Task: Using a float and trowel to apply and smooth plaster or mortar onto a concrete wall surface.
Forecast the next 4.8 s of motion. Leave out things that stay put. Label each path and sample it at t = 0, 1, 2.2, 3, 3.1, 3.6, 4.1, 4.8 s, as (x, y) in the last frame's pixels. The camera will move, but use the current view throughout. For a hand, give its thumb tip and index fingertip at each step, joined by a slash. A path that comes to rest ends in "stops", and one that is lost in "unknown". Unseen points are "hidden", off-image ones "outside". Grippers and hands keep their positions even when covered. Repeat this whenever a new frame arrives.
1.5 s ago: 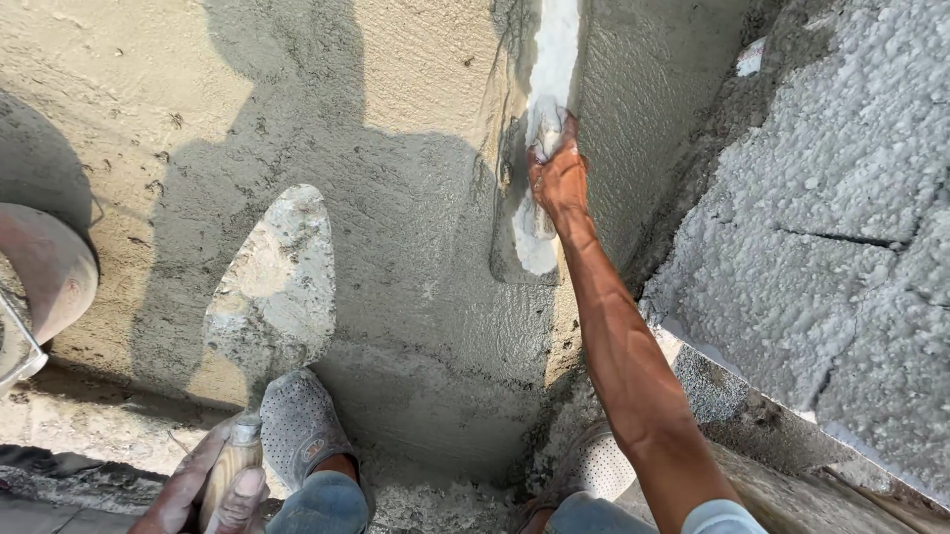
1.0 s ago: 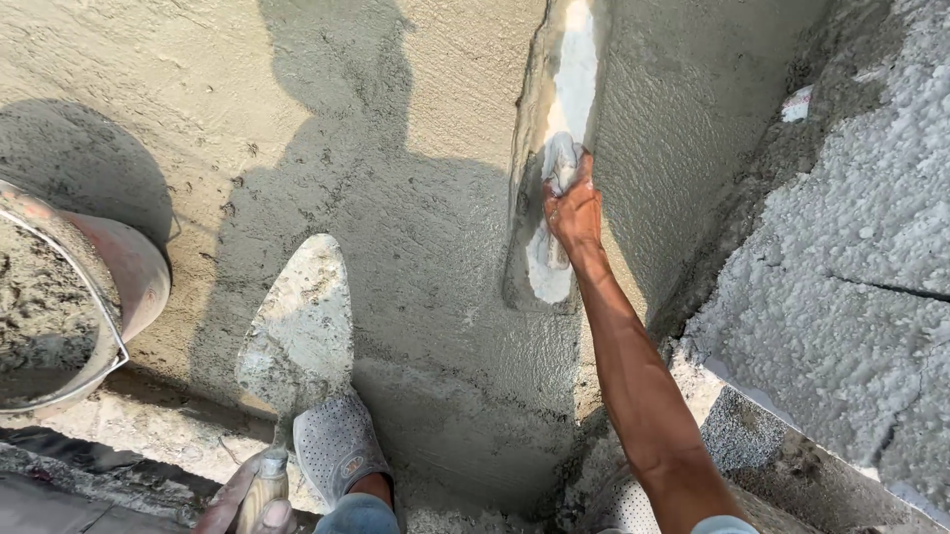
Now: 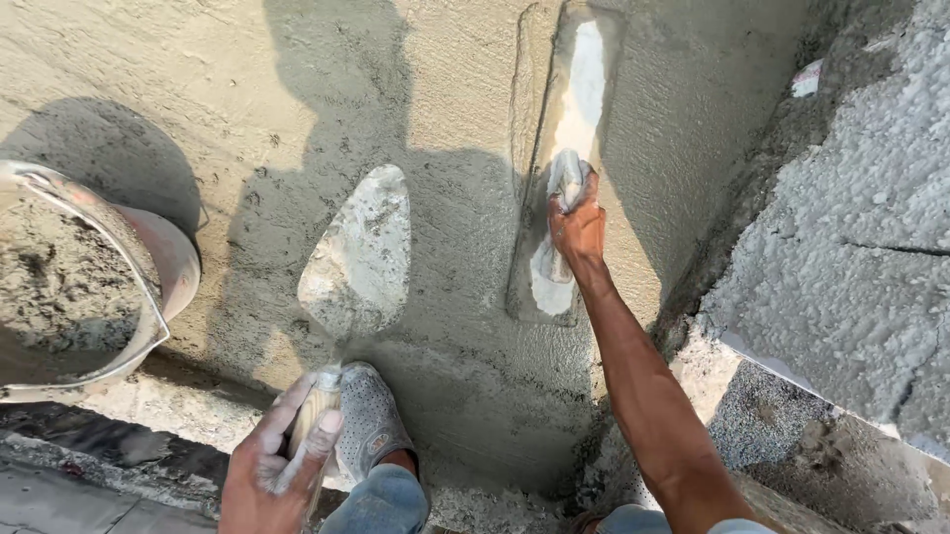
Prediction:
long rectangular plastering float: (567, 163) (671, 228) (654, 190) (559, 185) (556, 198) (584, 199) (747, 225) (835, 308)
pointed trowel with wooden handle: (356, 267) (461, 52) (323, 78) outside outside outside (255, 362) (598, 413)
left hand: (339, 407)/(317, 363) (428, 146)/(420, 124) (255, 251)/(235, 190) outside outside outside unknown
right hand: (562, 196)/(601, 169) (647, 246)/(682, 235) (648, 251)/(660, 219) (574, 241)/(585, 218) (567, 248)/(578, 221) (582, 248)/(591, 223) (754, 228)/(794, 181) (818, 336)/(876, 300)

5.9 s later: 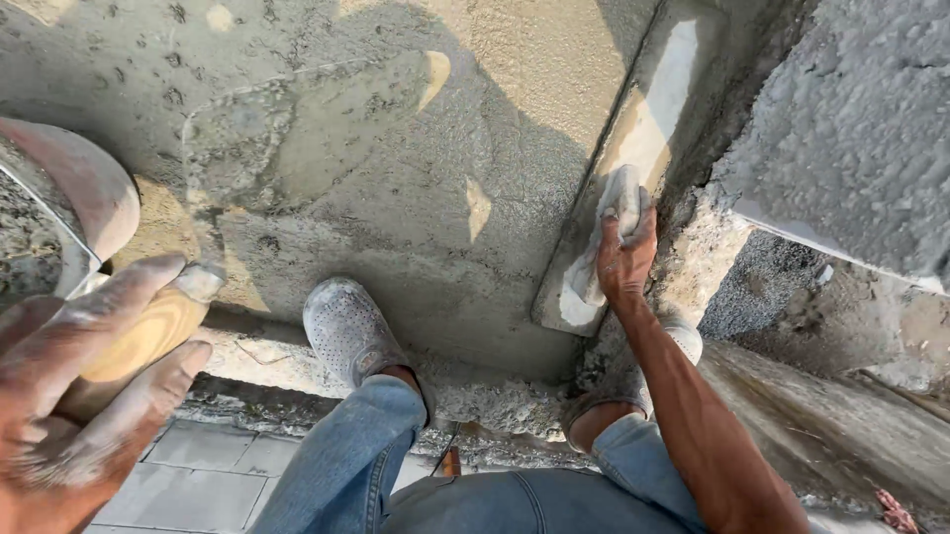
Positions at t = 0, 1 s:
long rectangular plastering float: (629, 171) (556, 168)
pointed trowel with wooden handle: (289, 145) (414, 126)
left hand: (241, 331)/(221, 241) (342, 316)/(315, 250)
right hand: (611, 209)/(643, 185) (537, 218)/(575, 200)

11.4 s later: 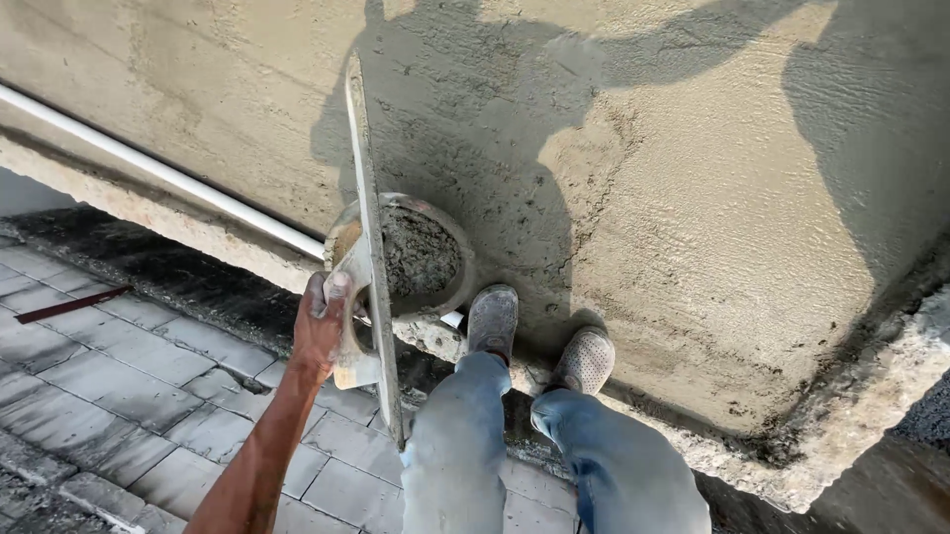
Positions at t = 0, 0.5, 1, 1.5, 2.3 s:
long rectangular plastering float: (368, 260) (318, 289) (284, 302) (216, 288) (226, 291)
pointed trowel with wooden handle: hidden hidden (621, 310) (350, 282) (350, 298)
left hand: (345, 283)/(337, 275) (286, 313)/(285, 311) (305, 285)/(293, 281) (199, 316)/(203, 317) (222, 321)/(215, 321)

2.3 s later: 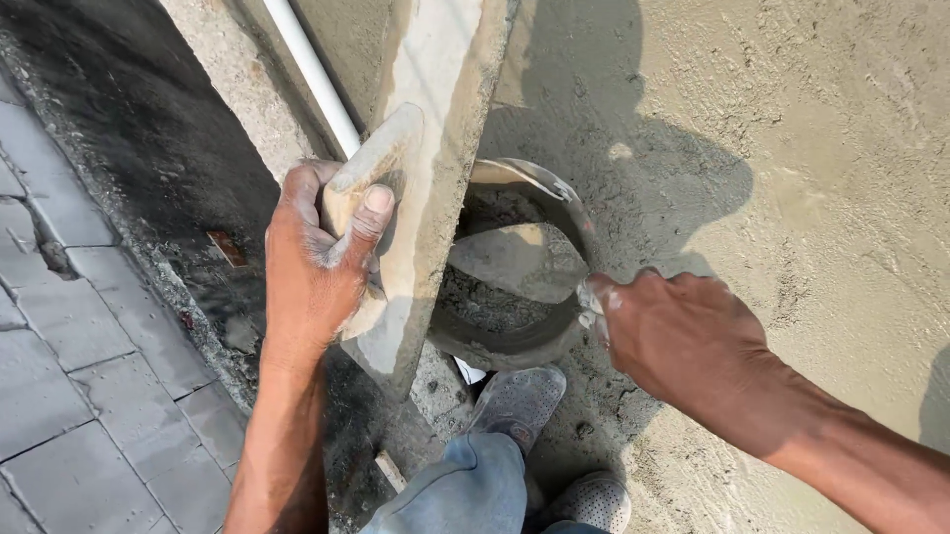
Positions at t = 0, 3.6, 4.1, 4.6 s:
long rectangular plastering float: (423, 148) hidden hidden (837, 494)
pointed trowel with wooden handle: (522, 264) outside outside outside
right hand: (631, 311)/(610, 284) outside outside outside

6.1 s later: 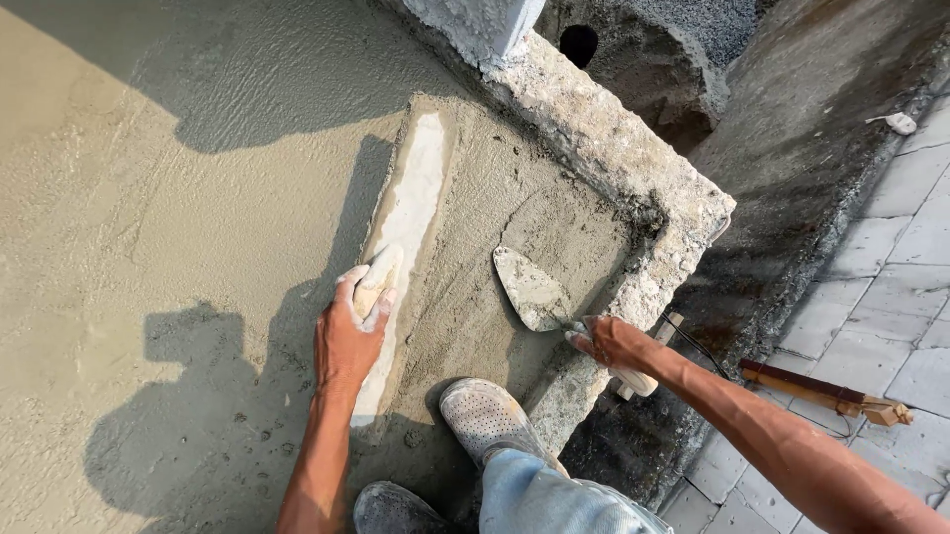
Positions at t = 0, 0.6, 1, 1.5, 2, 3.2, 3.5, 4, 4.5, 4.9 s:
long rectangular plastering float: (395, 255) (366, 252) (367, 257) (368, 273) (363, 271) outside outside outside (242, 500) (405, 279)
pointed trowel with wooden handle: (534, 294) (532, 282) (582, 206) (550, 227) (554, 212) outside outside outside (508, 228) (571, 191)
left hand: (391, 296)/(361, 271) (358, 299)/(327, 269) (362, 307)/(331, 277) (362, 305)/(334, 280) (361, 306)/(332, 280) outside outside outside unknown
right hand: (578, 342)/(591, 341) (605, 295)/(601, 279) (641, 224)/(654, 232) (564, 280)/(579, 280) (571, 259)/(571, 271) outside outside outside (592, 345)/(593, 296) (596, 255)/(609, 237)

